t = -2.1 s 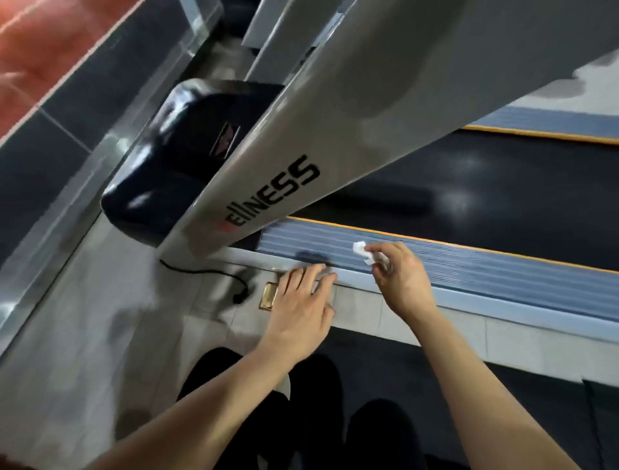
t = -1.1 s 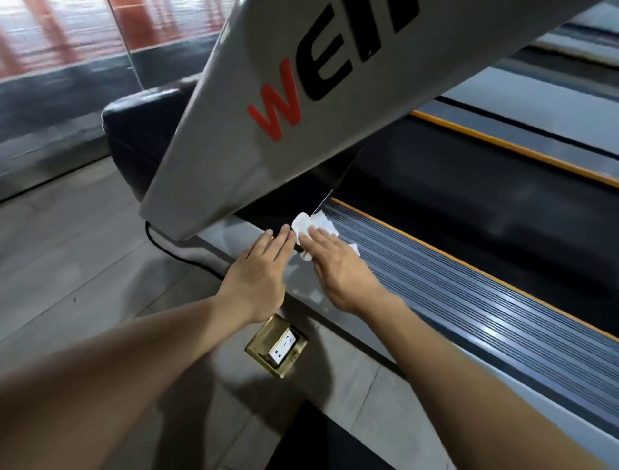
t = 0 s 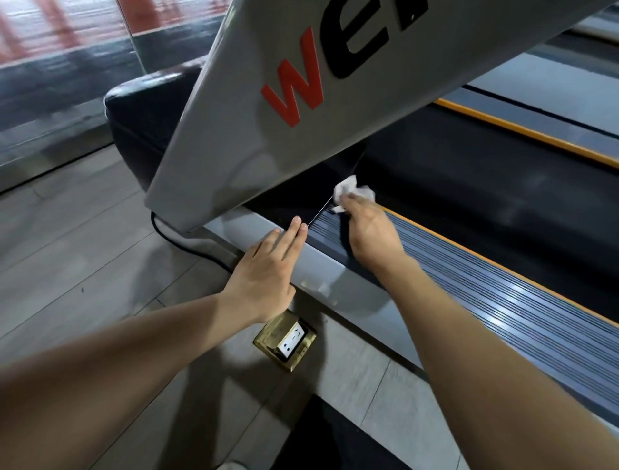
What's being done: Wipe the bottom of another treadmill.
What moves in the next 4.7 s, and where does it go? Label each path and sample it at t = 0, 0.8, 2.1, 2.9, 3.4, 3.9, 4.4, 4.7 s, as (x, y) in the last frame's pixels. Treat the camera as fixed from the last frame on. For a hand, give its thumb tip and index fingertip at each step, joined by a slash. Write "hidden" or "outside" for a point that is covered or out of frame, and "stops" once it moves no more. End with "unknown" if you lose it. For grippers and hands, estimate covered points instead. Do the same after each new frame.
crumpled white wipe: (351, 193) (405, 215) (436, 265) (467, 250) (493, 275) (571, 338) outside outside
left hand: (292, 278)/(302, 221) (295, 277)/(303, 221) (320, 281)/(343, 232) (429, 323)/(433, 286) (451, 323)/(465, 284) (451, 323)/(456, 284) (587, 394)/(585, 346) (589, 399)/(584, 341)
right hand: (356, 218)/(338, 208) (417, 237)/(404, 234) (419, 294)/(414, 266) (454, 277)/(442, 261) (478, 304)/(464, 281) (545, 365)/(536, 331) outside outside

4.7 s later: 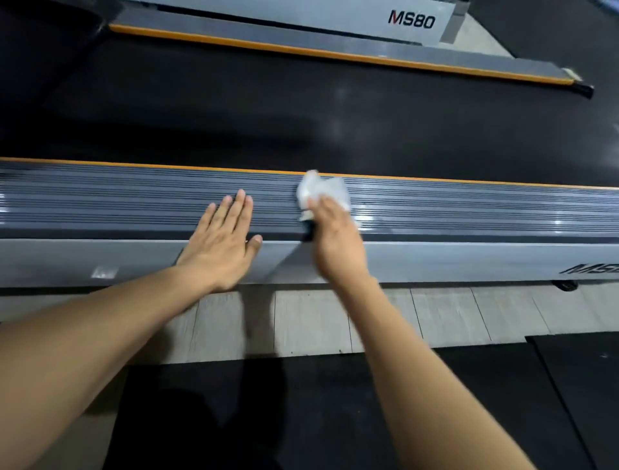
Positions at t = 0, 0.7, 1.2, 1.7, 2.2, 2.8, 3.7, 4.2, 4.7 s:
crumpled white wipe: (324, 195) (431, 178) (426, 203) (466, 201) (444, 173) (496, 194) (487, 202) (471, 185) (481, 177)
left hand: (258, 233)/(246, 195) (261, 232)/(249, 195) (292, 220)/(288, 190) (363, 205)/(372, 180) (357, 201)/(354, 172) (360, 206)/(360, 181) (454, 217)/(449, 187) (453, 218)/(444, 191) (474, 215)/(463, 190)
right hand: (323, 224)/(313, 203) (430, 206)/(416, 184) (419, 231)/(411, 211) (453, 223)/(441, 211) (439, 191)/(431, 175) (485, 213)/(475, 198) (495, 230)/(477, 210) (482, 208)/(460, 192) (494, 199)/(470, 186)

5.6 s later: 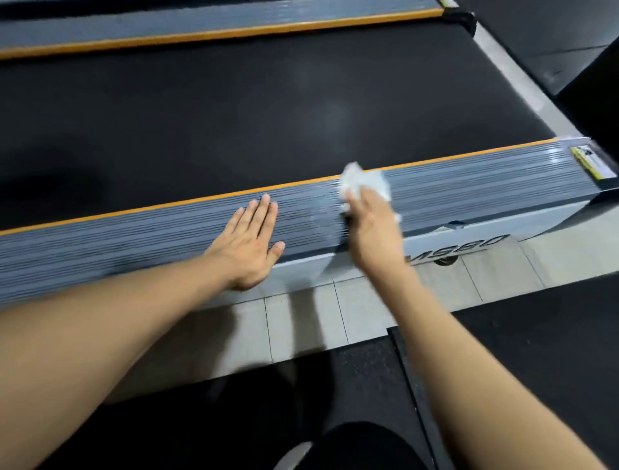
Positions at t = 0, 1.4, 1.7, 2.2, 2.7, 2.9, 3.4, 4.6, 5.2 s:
crumpled white wipe: (364, 187) (465, 179) (395, 172) (483, 139) (409, 175) (486, 152) (545, 144) (559, 182) (551, 194)
left hand: (281, 240)/(273, 203) (377, 225)/(370, 189) (383, 226)/(381, 194) (383, 228)/(382, 192) (381, 229)/(380, 195) (382, 226)/(380, 195) (426, 213)/(430, 185) (430, 213)/(435, 181) (430, 214)/(435, 181)
right hand: (358, 218)/(350, 198) (463, 209)/(448, 188) (399, 201)/(380, 188) (489, 143)/(485, 123) (408, 202)/(395, 188) (478, 163)/(465, 163) (534, 156)/(523, 155) (553, 197)/(538, 182) (539, 210)/(535, 190)

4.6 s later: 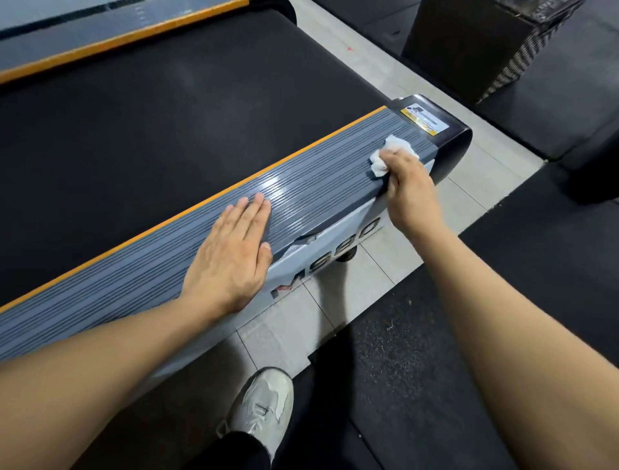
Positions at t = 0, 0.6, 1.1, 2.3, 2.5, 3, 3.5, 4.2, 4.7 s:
crumpled white wipe: (391, 155) (386, 172) (393, 167) (392, 136) (425, 82) (407, 96) (425, 100) (420, 111) (450, 143)
left hand: (266, 240)/(263, 199) (267, 241)/(264, 198) (273, 232)/(269, 205) (371, 145)/(377, 124) (373, 143)/(377, 123) (386, 135)/(380, 126) (407, 134)/(407, 121) (403, 129)/(404, 122) (403, 131)/(408, 118)
right hand: (390, 174)/(376, 160) (380, 194)/(372, 171) (399, 178)/(392, 156) (397, 147)/(392, 131) (435, 86)/(428, 79) (412, 94)/(403, 97) (439, 100)/(422, 104) (429, 127)/(411, 115) (436, 167)/(448, 143)

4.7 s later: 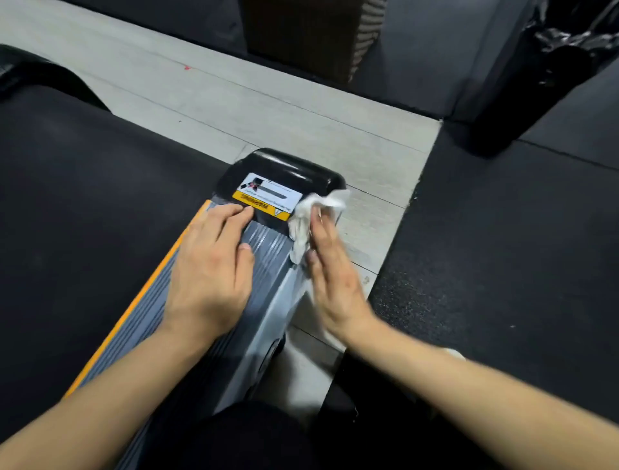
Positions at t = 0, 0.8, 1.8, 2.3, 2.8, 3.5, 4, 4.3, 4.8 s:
crumpled white wipe: (313, 215) (332, 203) (316, 159) (336, 173) (276, 144) (316, 177) (342, 180) (308, 157) (261, 161)
left hand: (240, 240)/(244, 210) (245, 242)/(247, 212) (305, 204)/(294, 177) (307, 200)/(297, 170) (306, 200)/(294, 171) (304, 199)/(292, 172) (303, 201)/(293, 172) (307, 199)/(292, 173) (288, 196)/(259, 186)
right hand: (310, 255)/(311, 216) (327, 202)/(340, 184) (331, 171)/(314, 163) (341, 177)/(345, 189) (286, 147)/(263, 145) (310, 178)/(314, 186) (347, 184)/(331, 189) (323, 166)/(297, 159) (284, 180)/(252, 161)

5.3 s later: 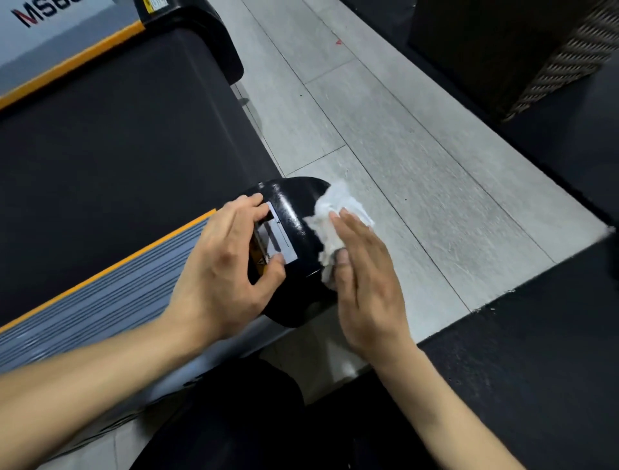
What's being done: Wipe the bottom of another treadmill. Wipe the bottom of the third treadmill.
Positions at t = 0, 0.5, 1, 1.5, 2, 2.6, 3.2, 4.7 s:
crumpled white wipe: (338, 223) (372, 261) (595, 219) hidden hidden hidden hidden hidden
left hand: (280, 254)/(267, 210) (276, 252)/(264, 212) (203, 249)/(243, 206) unknown
right hand: (344, 251)/(338, 215) (382, 275)/(371, 246) outside unknown

